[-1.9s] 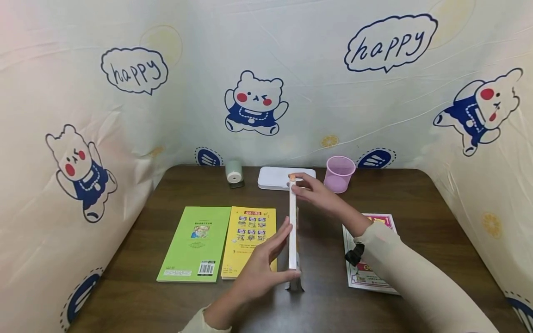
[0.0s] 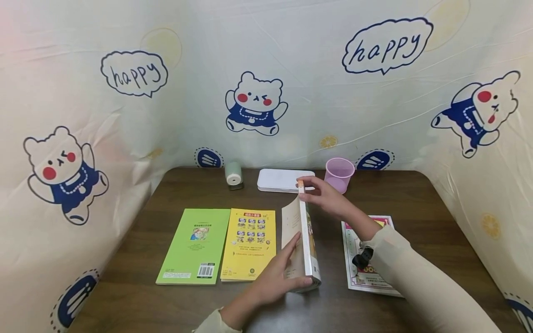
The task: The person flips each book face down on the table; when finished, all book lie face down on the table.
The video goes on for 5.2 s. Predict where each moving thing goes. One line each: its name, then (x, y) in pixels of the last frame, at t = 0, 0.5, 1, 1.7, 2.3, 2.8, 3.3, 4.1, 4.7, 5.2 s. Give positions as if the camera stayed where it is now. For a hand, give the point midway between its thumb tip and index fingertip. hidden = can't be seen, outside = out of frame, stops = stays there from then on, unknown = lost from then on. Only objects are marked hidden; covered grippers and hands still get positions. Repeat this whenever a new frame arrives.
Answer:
cream-white paperback book: (300, 240) (305, 241) (311, 244) (319, 241) (315, 240) stops
left hand: (299, 253) (301, 273) (299, 280) (305, 273) (296, 271) (295, 272) (297, 271) (297, 271) (298, 271) (302, 267)
right hand: (291, 189) (295, 195) (307, 200) (323, 201) (322, 208) (320, 210) (324, 208) (351, 212) (370, 216) (374, 218)

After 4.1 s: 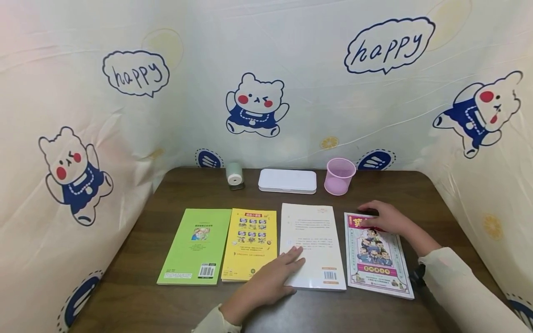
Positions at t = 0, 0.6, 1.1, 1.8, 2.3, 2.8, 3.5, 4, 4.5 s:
left hand: (293, 275) (295, 276) (298, 272) (346, 271) (352, 275) (355, 272) (361, 258) (361, 253) (364, 252)
right hand: (351, 216) (371, 221) stops

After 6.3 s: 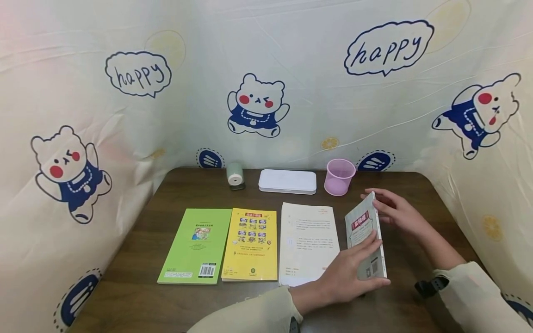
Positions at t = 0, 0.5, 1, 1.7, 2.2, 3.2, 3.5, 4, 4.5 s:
pale blue book with pink title and cartoon cover: (367, 243) (371, 243) (378, 248) (384, 252) (382, 253) (376, 251) stops
left hand: (379, 261) (370, 266) (364, 275) (363, 283) (362, 282) (359, 279) unknown
right hand: (361, 196) (370, 198) (377, 203) (382, 209) (387, 214) (377, 220) (376, 220) (375, 221) (372, 222)

